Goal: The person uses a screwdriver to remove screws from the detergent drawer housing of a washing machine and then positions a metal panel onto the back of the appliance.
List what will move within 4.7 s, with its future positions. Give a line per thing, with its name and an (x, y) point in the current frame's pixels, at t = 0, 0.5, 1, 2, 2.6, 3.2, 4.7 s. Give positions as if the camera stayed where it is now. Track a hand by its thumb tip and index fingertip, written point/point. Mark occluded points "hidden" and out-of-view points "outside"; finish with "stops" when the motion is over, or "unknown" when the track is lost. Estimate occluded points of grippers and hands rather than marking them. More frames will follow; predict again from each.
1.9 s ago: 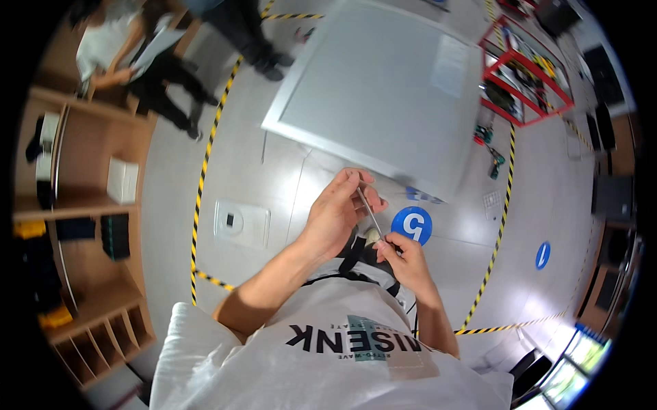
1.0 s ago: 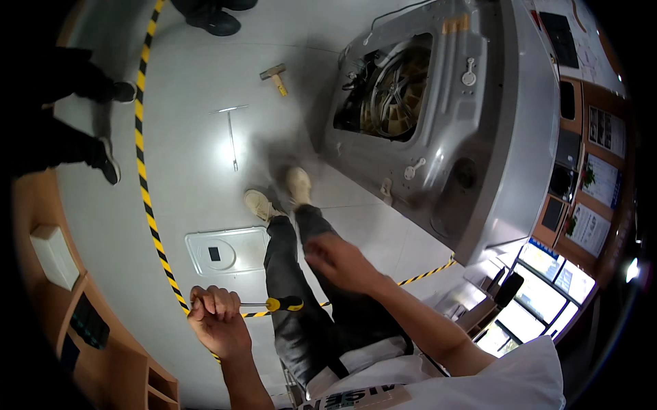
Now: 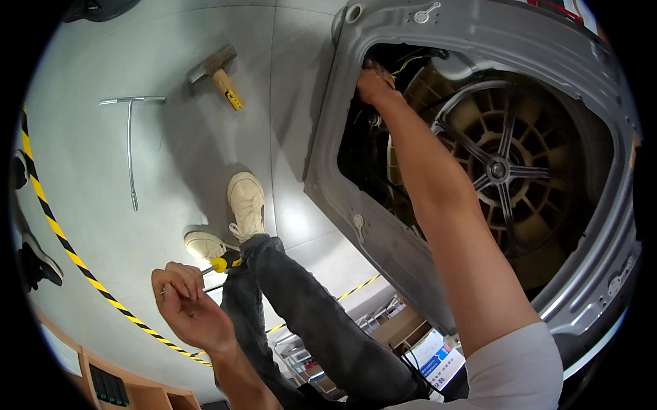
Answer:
yellow and black screwdriver: (212, 269) (224, 240) (223, 236) outside (521, 385) (516, 321) (553, 181)
left hand: (163, 283)/(182, 295) (181, 244)/(192, 263) (177, 237)/(191, 253) unknown
right hand: (361, 85)/(355, 64) (362, 52)/(367, 46) (395, 55)/(388, 52) outside (494, 388)/(496, 377) (500, 331)/(500, 325) (553, 193)/(550, 190)

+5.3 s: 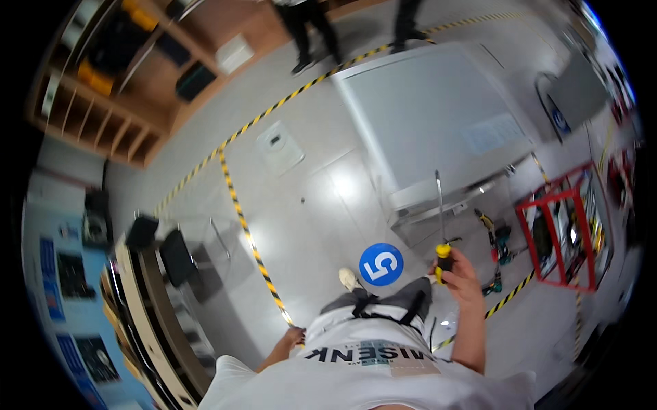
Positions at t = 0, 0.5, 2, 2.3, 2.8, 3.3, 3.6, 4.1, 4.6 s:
yellow and black screwdriver: (442, 234) (310, 184) (302, 140) (314, 145) (340, 152) (346, 154) (320, 129) (306, 70) (321, 29)
gray metal cover panel: (279, 149) (279, 149) (279, 150) (283, 152) (299, 165) (301, 152) (279, 130) (280, 69) (316, 35)
left hand: (306, 329)/(305, 333) (278, 291)/(281, 293) (261, 166)/(263, 172) (265, 171)/(265, 178) (281, 186)/(284, 192) (280, 164)/(283, 169) (256, 144)/(260, 150) (256, 59)/(262, 69) (291, 44)/(298, 35)
right hand: (443, 278)/(443, 249) (306, 201)/(310, 205) (298, 146)/(301, 148) (307, 152)/(311, 154) (330, 160)/(335, 164) (336, 163)/(338, 165) (307, 138)/(313, 141) (293, 71)/(301, 77) (314, 30)/(317, 34)

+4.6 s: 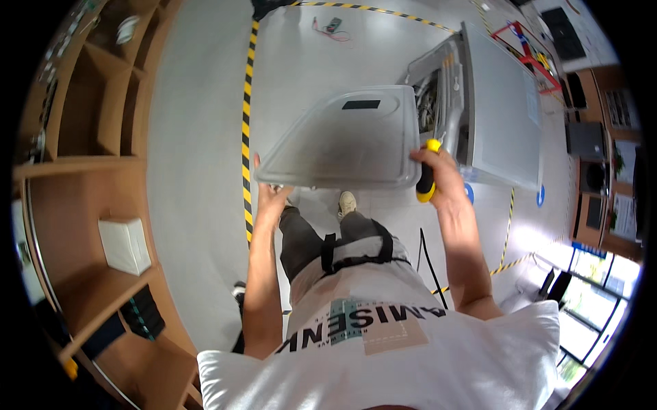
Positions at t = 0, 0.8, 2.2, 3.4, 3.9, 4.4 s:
yellow and black screwdriver: (437, 142) (446, 120) (379, 89) (385, 20) (397, 81) (361, 130)
gray metal cover panel: (351, 138) (340, 29) (376, 3) (390, 88) (378, 50) (369, 82)
left hand: (290, 184)/(266, 159) outside outside (351, 17)/(355, 14) (367, 16)/(352, 11) (357, 45)/(343, 38)
right hand: (416, 150)/(420, 149) (426, 113)/(419, 109) (376, 68)/(368, 80) (381, 43)/(387, 46) (393, 73)/(395, 85) (364, 116)/(358, 124)

